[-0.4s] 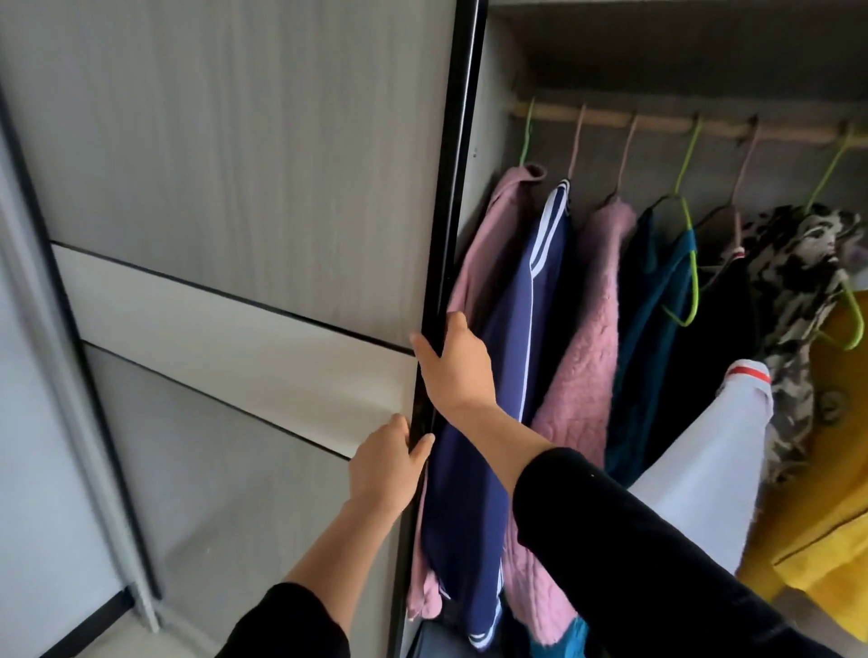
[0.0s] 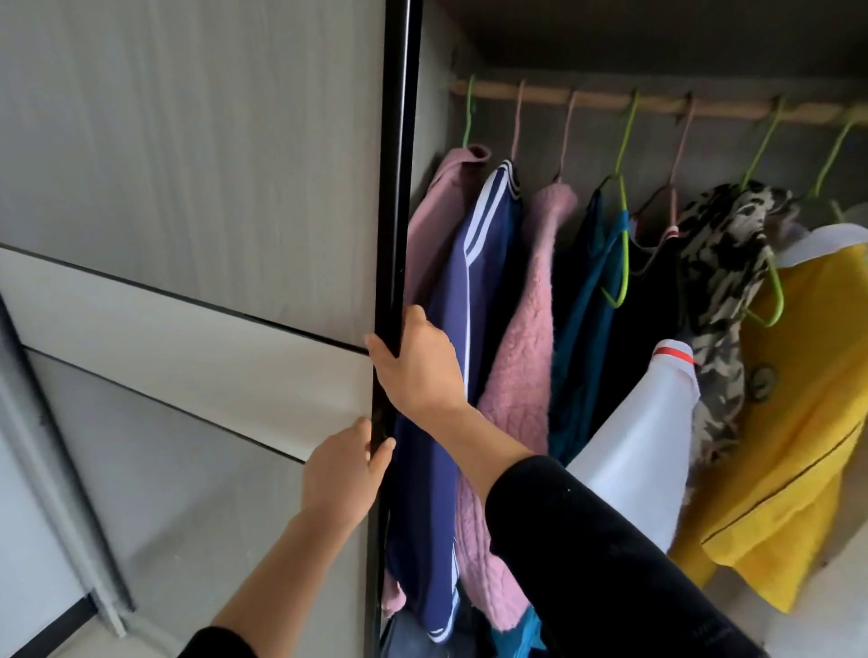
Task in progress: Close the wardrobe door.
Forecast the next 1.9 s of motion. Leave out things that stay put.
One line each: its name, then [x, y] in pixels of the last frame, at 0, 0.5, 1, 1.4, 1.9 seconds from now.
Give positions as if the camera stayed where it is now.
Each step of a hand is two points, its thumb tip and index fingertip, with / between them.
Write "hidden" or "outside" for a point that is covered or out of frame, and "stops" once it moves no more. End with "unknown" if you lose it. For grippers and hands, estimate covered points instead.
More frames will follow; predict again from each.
grey wood-grain sliding wardrobe door with cream band: [187, 292] [349, 348] [606, 424] [829, 462] outside
left hand: [387, 431]/[365, 446] [562, 496]/[539, 514] outside/[826, 622] outside outside
right hand: [374, 332]/[399, 335] [568, 383]/[587, 370] outside outside outside

